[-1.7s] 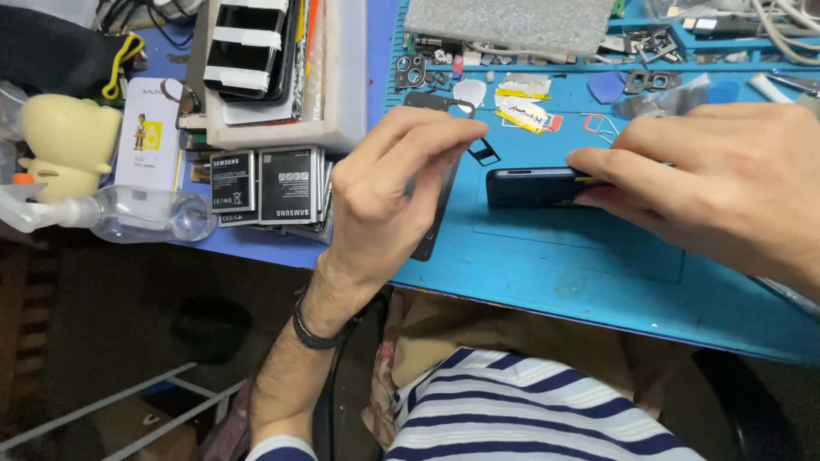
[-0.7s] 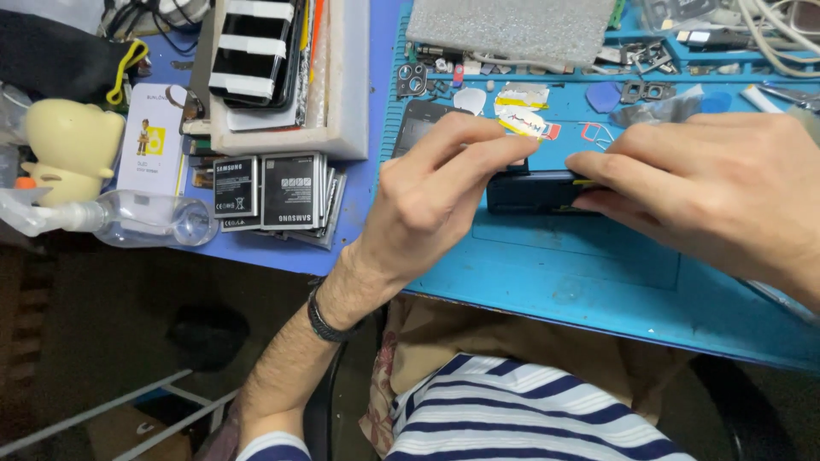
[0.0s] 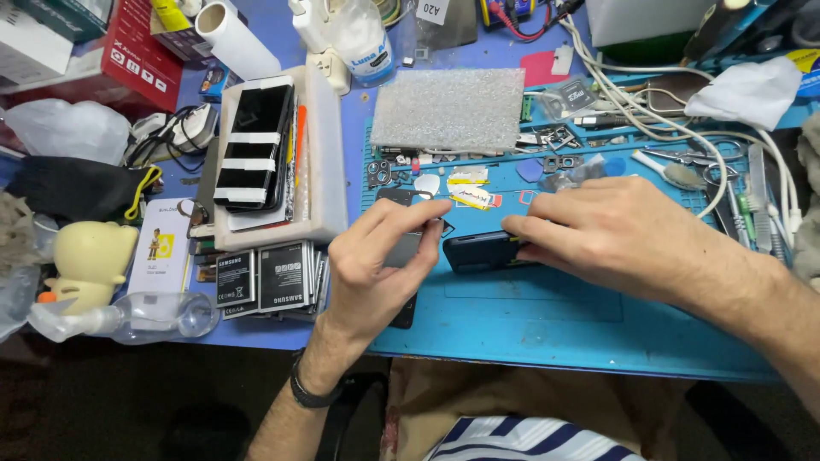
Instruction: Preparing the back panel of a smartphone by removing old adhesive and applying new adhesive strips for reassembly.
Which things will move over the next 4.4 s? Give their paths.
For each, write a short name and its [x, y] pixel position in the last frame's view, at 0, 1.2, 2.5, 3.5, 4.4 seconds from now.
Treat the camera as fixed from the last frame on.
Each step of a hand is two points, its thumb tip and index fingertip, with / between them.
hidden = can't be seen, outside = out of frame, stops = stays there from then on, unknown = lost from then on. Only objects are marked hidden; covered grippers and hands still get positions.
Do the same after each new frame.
black SIM card tray: [445, 228] [439, 224] hidden [467, 228] [464, 235]
left hand: [435, 218]/[446, 204] [458, 230]/[438, 227] [473, 232]/[475, 199] [472, 235]/[457, 227] [466, 234]/[463, 229]

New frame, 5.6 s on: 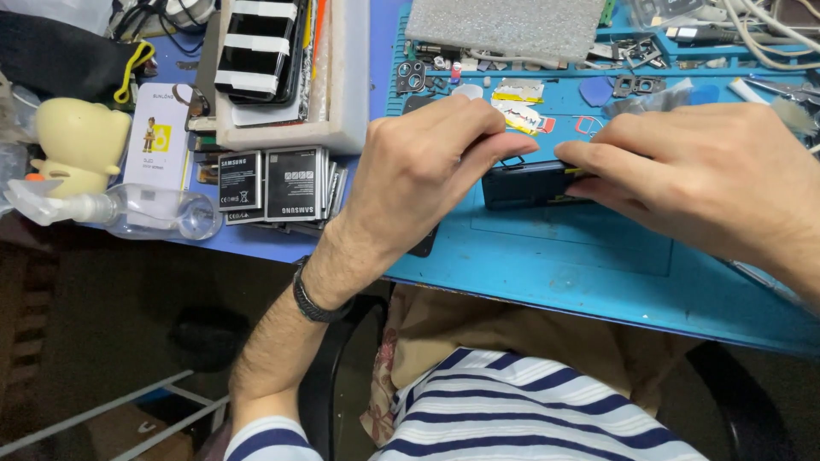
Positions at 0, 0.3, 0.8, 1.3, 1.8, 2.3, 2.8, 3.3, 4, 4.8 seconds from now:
dark blue smartphone without back cover: [577, 182] [578, 181] [580, 179] [584, 174] [581, 174] [580, 174] [584, 174] [589, 172] [587, 173] [679, 135]
left hand: [527, 141]/[492, 141] [536, 152]/[486, 151] [556, 160]/[496, 164] [524, 163]/[527, 126] [522, 151]/[539, 120] [521, 154]/[531, 142] [520, 164]/[531, 142] [517, 167]/[513, 161] [514, 191]/[516, 159] [597, 114]/[599, 95]
right hand: [574, 181]/[574, 149] [575, 182]/[575, 149] [579, 179]/[576, 147] [583, 175]/[575, 140] [581, 176]/[576, 143] [582, 173]/[576, 142] [583, 175]/[574, 138] [580, 174]/[574, 141] [576, 180]/[585, 146] [674, 81]/[584, 136]

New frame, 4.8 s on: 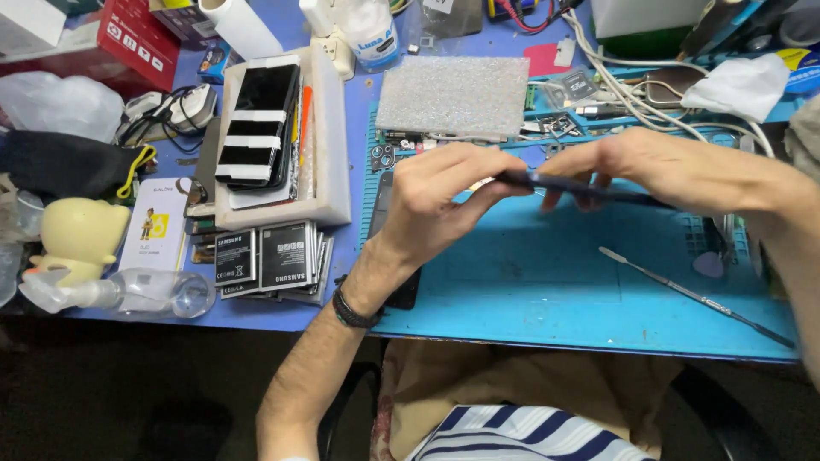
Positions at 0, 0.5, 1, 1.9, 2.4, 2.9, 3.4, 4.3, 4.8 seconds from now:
dark blue smartphone without back cover: [587, 191] [553, 151] [541, 155] [538, 182] [538, 178] [524, 185] [524, 202] [527, 189] [527, 194]
left hand: [521, 182]/[518, 169] [469, 138]/[478, 162] [465, 144]/[477, 135] [389, 104]/[418, 143] [393, 114]/[307, 57] [497, 169]/[498, 138] [469, 136]/[477, 151] [475, 145]/[478, 145] [478, 154]/[482, 156]
right hand: [574, 153]/[525, 196] [571, 163]/[567, 110] [557, 204]/[547, 104] [556, 216]/[540, 131] [556, 210]/[543, 125] [549, 222]/[531, 136] [539, 235]/[521, 155] [541, 227]/[522, 142] [541, 233]/[515, 148]

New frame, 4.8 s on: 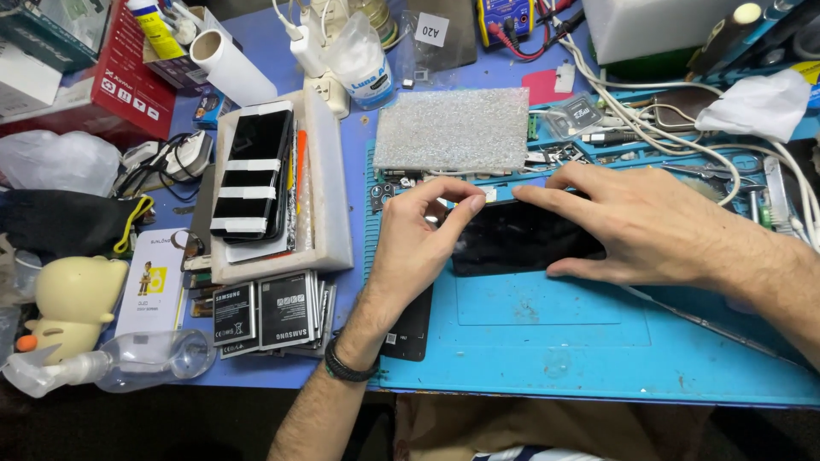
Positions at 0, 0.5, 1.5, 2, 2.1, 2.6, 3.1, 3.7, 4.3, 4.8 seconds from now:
left hand: [479, 198]/[485, 200] [456, 187]/[460, 189] [467, 195]/[465, 209] [471, 197]/[466, 206] [471, 197]/[467, 208] [451, 190]/[466, 186] [439, 176]/[449, 166] [456, 191]/[461, 191] [459, 190]/[463, 194] [464, 188]/[466, 190]
right hand: [553, 275]/[519, 188] [557, 278]/[525, 186] [560, 277]/[522, 186] [561, 277]/[524, 184] [561, 278]/[524, 184] [561, 279]/[525, 186] [565, 273]/[523, 168] [564, 273]/[523, 186] stops

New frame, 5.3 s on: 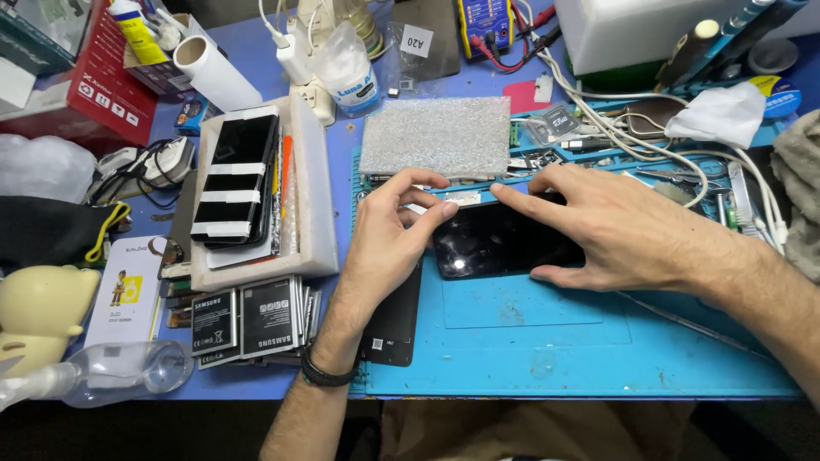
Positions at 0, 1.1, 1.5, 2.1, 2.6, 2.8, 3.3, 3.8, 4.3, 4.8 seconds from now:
dark blue smartphone without back cover: [512, 237] [414, 130] [412, 135] [414, 143] [424, 144] stops
black smartphone wrapped in white tape bands: [236, 174] [236, 174] [236, 174] [236, 174] [236, 174] [236, 174] [239, 174] [242, 168] [243, 157] [444, 199]
strip of white tape: [251, 113] [251, 113] [251, 113] [251, 113] [251, 113] [251, 113] [246, 117] [253, 114] [259, 101] [449, 95]
left hand: [452, 203]/[449, 189] [300, 169]/[280, 149] [294, 174]/[262, 154] [301, 174]/[267, 156] [381, 178]/[387, 168] [415, 168]/[423, 161] [269, 183]/[200, 168] [278, 178]/[218, 176] [281, 170]/[213, 147] [402, 201]/[492, 199]
right hand: [538, 278]/[496, 186] [448, 173]/[438, 86] [437, 183]/[428, 95] [452, 195]/[430, 101] [536, 277]/[554, 270] [542, 279]/[544, 272] [546, 285]/[547, 274] [546, 281]/[542, 273] [543, 278]/[538, 268] [546, 247]/[531, 214]

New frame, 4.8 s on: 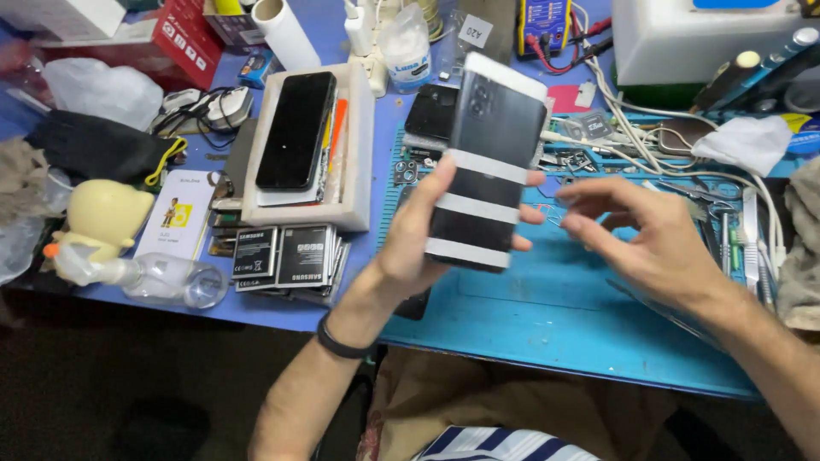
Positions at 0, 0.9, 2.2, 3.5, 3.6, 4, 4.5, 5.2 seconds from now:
black smartphone wrapped in white tape bands: [487, 164] [553, 215] [552, 221] [592, 243] [594, 240] [566, 239] [567, 250] [578, 260]
strip of white tape: [506, 76] [551, 149] [555, 151] [481, 167] [489, 175] [500, 178] [515, 187] [499, 138]
left hand: [453, 158]/[528, 173] [494, 163]/[516, 158] [490, 164]/[512, 154] [432, 135]/[433, 156] [454, 138]/[452, 155] [504, 178]/[495, 207] [523, 190]/[502, 183] [530, 205]/[524, 145]
right hand: [566, 226]/[558, 196] [577, 207]/[575, 187] [560, 224]/[573, 192] [621, 230]/[596, 273] [602, 213]/[530, 212] [575, 208]/[560, 186] [555, 242]/[509, 238] [585, 211]/[527, 227]

